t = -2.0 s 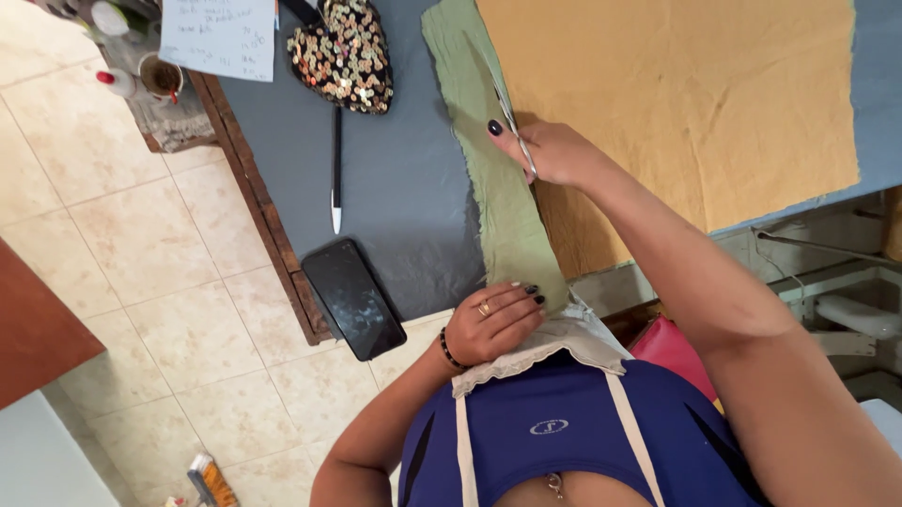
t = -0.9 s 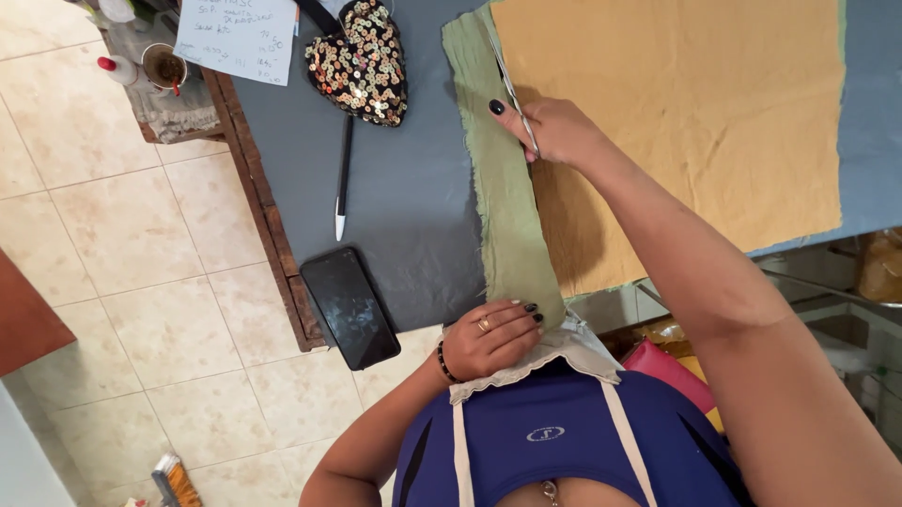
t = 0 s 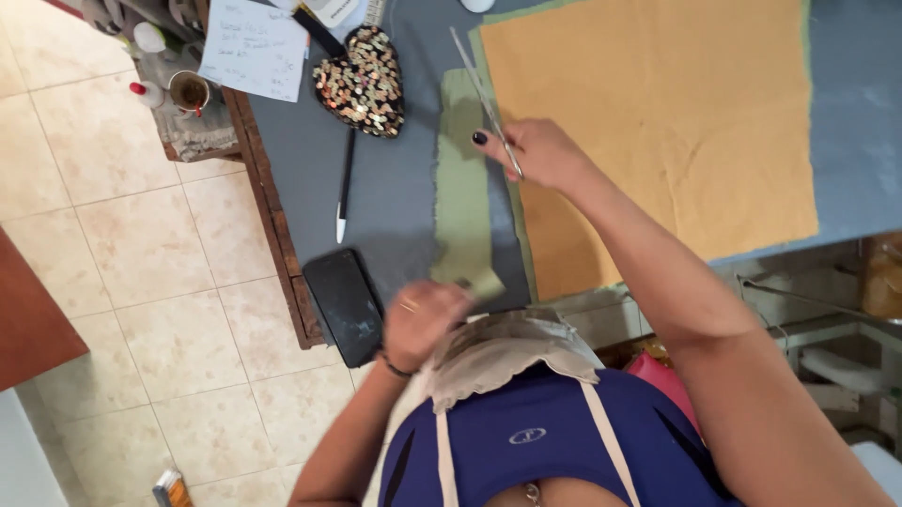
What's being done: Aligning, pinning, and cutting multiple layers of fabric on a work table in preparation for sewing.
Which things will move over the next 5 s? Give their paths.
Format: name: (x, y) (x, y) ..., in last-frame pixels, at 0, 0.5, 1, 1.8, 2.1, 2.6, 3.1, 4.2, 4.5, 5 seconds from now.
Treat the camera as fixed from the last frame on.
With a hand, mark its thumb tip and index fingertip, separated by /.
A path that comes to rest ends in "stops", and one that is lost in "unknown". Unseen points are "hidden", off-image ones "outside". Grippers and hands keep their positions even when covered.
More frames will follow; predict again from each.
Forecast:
silver metal scissors: (488, 107) (829, 331) (824, 187) (764, 225) (611, 300) (894, 216) (803, 202) (853, 213) (856, 237) (800, 285)
orange fabric panel: (655, 138) (655, 138) (622, 146) (624, 155) (598, 141) (595, 167) (619, 187) (636, 209) (636, 209) (609, 194)
green fabric panel: (519, 225) (519, 225) (494, 176) (822, 138) (766, 134) (775, 177) (770, 174) (787, 190) (787, 190) (773, 168)
wide green fabric strip: (462, 190) (405, 167) (412, 161) (412, 161) (412, 161) (412, 161) (412, 161) hidden hidden hidden
small frayed green fabric scrap: hidden hidden hidden (881, 228) (881, 228) (881, 228) (881, 228) (854, 241) (849, 288) hidden
left hand: (453, 311)/(456, 299) (442, 217)/(440, 190) (504, 204)/(472, 188) (504, 108)/(498, 85) (554, 90)/(555, 55) (565, 237)/(556, 191) (725, 238)/(726, 226) (823, 270)/(815, 270) (775, 289)/(783, 279) (760, 243)/(767, 240)
right hand: (478, 141)/(508, 171) (732, 327)/(740, 324) (813, 191)/(830, 176) (744, 261)/(749, 260) (612, 331)/(611, 320) (836, 242)/(859, 219) (813, 231)/(823, 226) (833, 256)/(832, 236) (840, 281)/(835, 283) (819, 323)/(814, 323)

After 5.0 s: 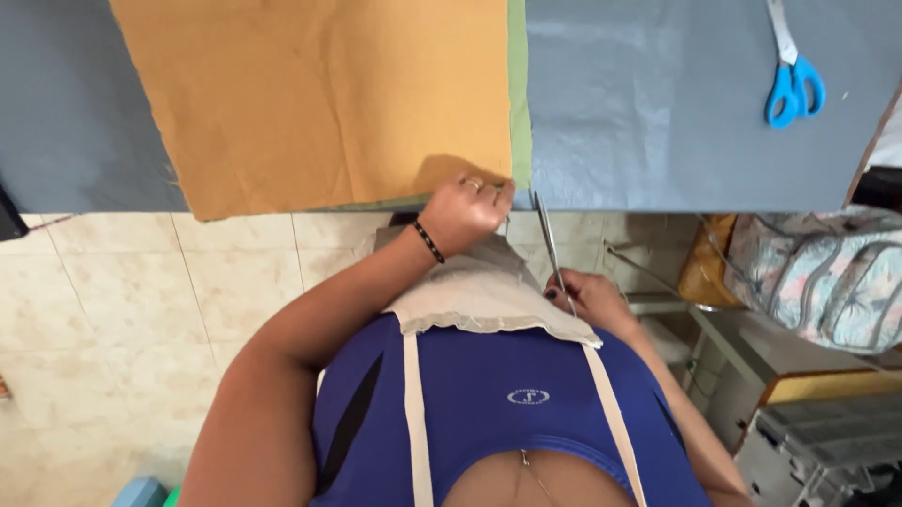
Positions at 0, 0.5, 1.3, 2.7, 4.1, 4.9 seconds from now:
silver metal scissors: (550, 246) (542, 233) (534, 225) (534, 208) (535, 186) (535, 174)
orange fabric panel: (324, 85) (330, 100) (325, 111) (324, 109) (318, 90) (311, 84)
green fabric panel: (519, 99) (519, 111) (514, 112) (516, 107) (514, 84) (512, 74)
right hand: (548, 287)/(551, 287) (533, 277)/(540, 282) (521, 259)/(529, 267) (523, 241)/(526, 256) (523, 216)/(531, 232) (524, 210)/(533, 235)

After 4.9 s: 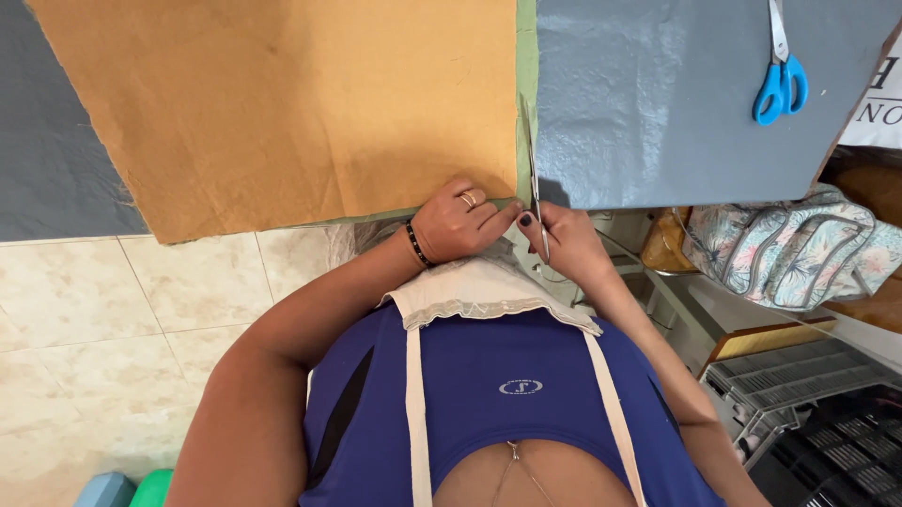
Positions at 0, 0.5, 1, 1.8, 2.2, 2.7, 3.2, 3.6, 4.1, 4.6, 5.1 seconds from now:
silver metal scissors: (533, 176) (529, 176) (532, 186) (528, 169) (529, 170) (530, 147) (530, 142) (533, 130) (535, 123) (539, 98) (541, 93)
orange fabric panel: (296, 96) (305, 97) (308, 99) (318, 69) (323, 61) (321, 46) (320, 39) (327, 38) (322, 37) (331, 33) (328, 31)
green fabric panel: (526, 85) (530, 85) (531, 96) (540, 83) (541, 78) (541, 69) (542, 64) (542, 64) (543, 62) (547, 52) (548, 50)
left hand: (513, 209)/(511, 209) (513, 231)/(508, 232) (512, 238)/(508, 240) (512, 258)/(510, 257) (510, 260)/(508, 258) (506, 266)/(508, 263) (506, 268)/(507, 264) (502, 275)/(507, 270) (500, 279)/(505, 272) (499, 282)/(505, 277) (497, 286)/(504, 280)
right hand: (523, 216)/(531, 239) (517, 211)/(528, 234) (518, 220)/(524, 245) (512, 201)/(521, 228) (513, 202)/(522, 229) (512, 173)/(522, 211) (511, 173)/(522, 210) (512, 147)/(524, 189) (512, 151)/(527, 191) (514, 121)/(528, 169) (515, 116)/(529, 160)

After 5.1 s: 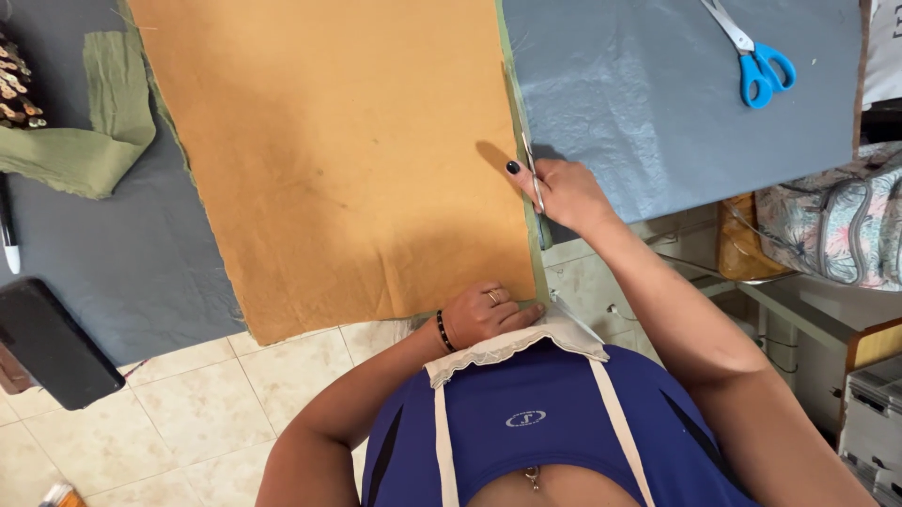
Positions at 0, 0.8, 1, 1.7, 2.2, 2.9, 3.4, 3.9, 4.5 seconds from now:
silver metal scissors: (527, 145) (524, 128) (525, 128) (515, 122) (505, 117) (498, 110) (498, 105) (506, 103) (519, 70)
orange fabric panel: (350, 151) (350, 148) (354, 147) (357, 133) (351, 133) (341, 132) (343, 134) stops
green fabric panel: (516, 113) (515, 105) (519, 102) (510, 54) outside outside outside outside (453, 11)
left hand: (530, 315)/(537, 309) (530, 313)/(537, 307) (537, 313)/(539, 303) (475, 9)/outside outside outside outside outside outside
right hand: (509, 169)/(537, 201) (506, 149)/(533, 185) (505, 147)/(532, 184) (497, 151)/(532, 185) (494, 155)/(532, 171) (481, 142)/(520, 144) (484, 138)/(523, 150) (491, 141)/(530, 153) (501, 108)/(533, 120)

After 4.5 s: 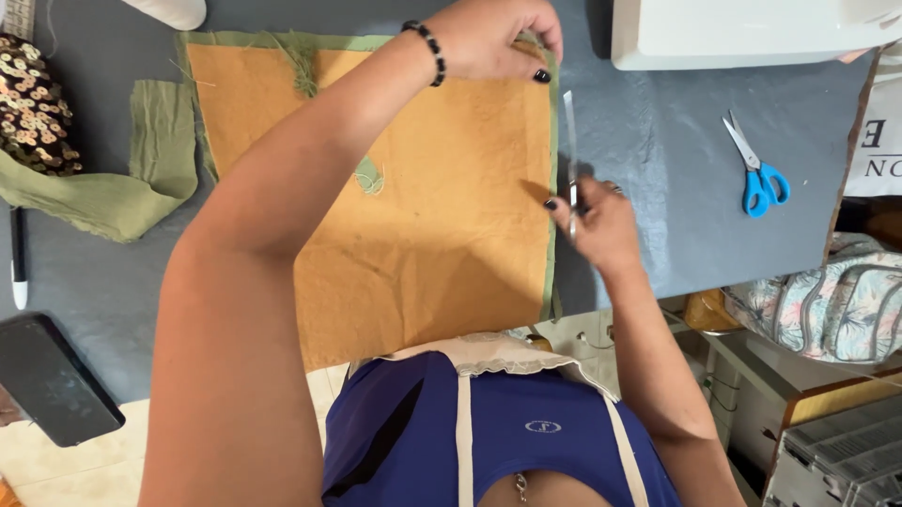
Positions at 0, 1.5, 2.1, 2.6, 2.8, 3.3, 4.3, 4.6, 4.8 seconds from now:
silver metal scissors: (572, 166) (670, 181) stops
orange fabric panel: (395, 197) (395, 192) (395, 192) (395, 192) (395, 192) (395, 192) (418, 201) (377, 184) (351, 182)
green fabric panel: (554, 155) (480, 232) (480, 232) (480, 232) (480, 232) (480, 232) (583, 218) (547, 219) (523, 229)
wide green fabric strip: (113, 204) (113, 204) (113, 204) (98, 194) (29, 210) outside outside stops
small frayed green fabric scrap: (365, 169) (365, 169) (295, 356) outside outside hidden hidden hidden hidden
thin green fabric trimming: (557, 293) (641, 240) (414, 387) hidden hidden hidden hidden hidden hidden
left hand: (547, 72)/(553, 60) (357, 241)/(342, 212) (293, 309)/(277, 268) outside outside outside (288, 151)/(266, 121) (370, 117)/(358, 62) (372, 231)/(359, 176)
right hand: (553, 202)/(576, 211) (714, 293)/(725, 300) (403, 421)/(409, 406) (131, 240)/(97, 189) (77, 292)/(51, 287) (236, 372)/(205, 372) (545, 211)/(559, 205) (465, 307)/(465, 306) (511, 288)/(519, 284)

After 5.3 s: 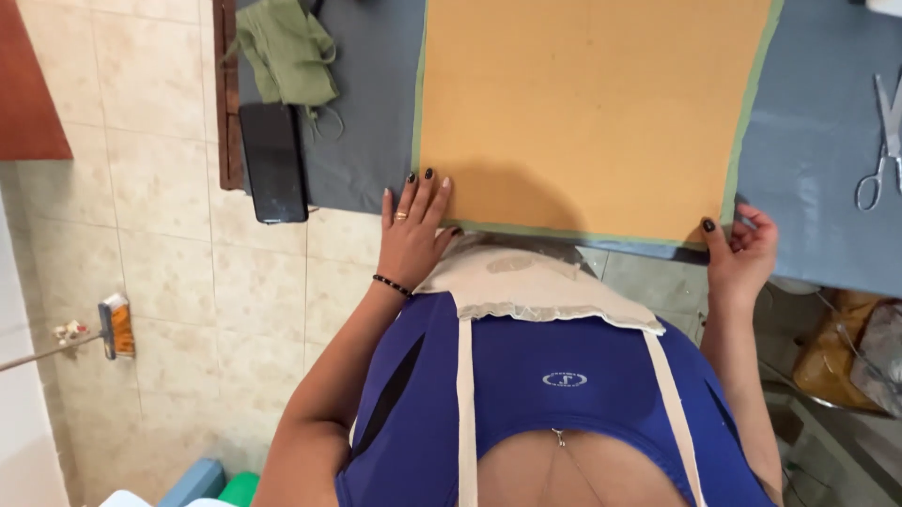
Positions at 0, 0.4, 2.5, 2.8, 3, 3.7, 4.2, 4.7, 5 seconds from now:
orange fabric panel: (585, 92) (586, 113) (594, 119) (593, 108) (613, 112) (570, 146) (573, 145) (570, 132) (589, 136)
green fabric panel: (578, 234) (574, 238) (585, 185) (585, 185) (585, 185) (601, 245) (730, 210) (691, 192) (705, 202)
left hand: (454, 228)/(447, 184) (410, 224)/(419, 211) (431, 97)/(430, 78) (439, 44)/(401, 79) (421, 135)/(440, 129) (504, 242)/(516, 217) (689, 238)/(730, 213) (683, 197)/(689, 175) (699, 198)/(709, 191)
right hand: (710, 221)/(742, 212) (721, 236)/(743, 225) unknown

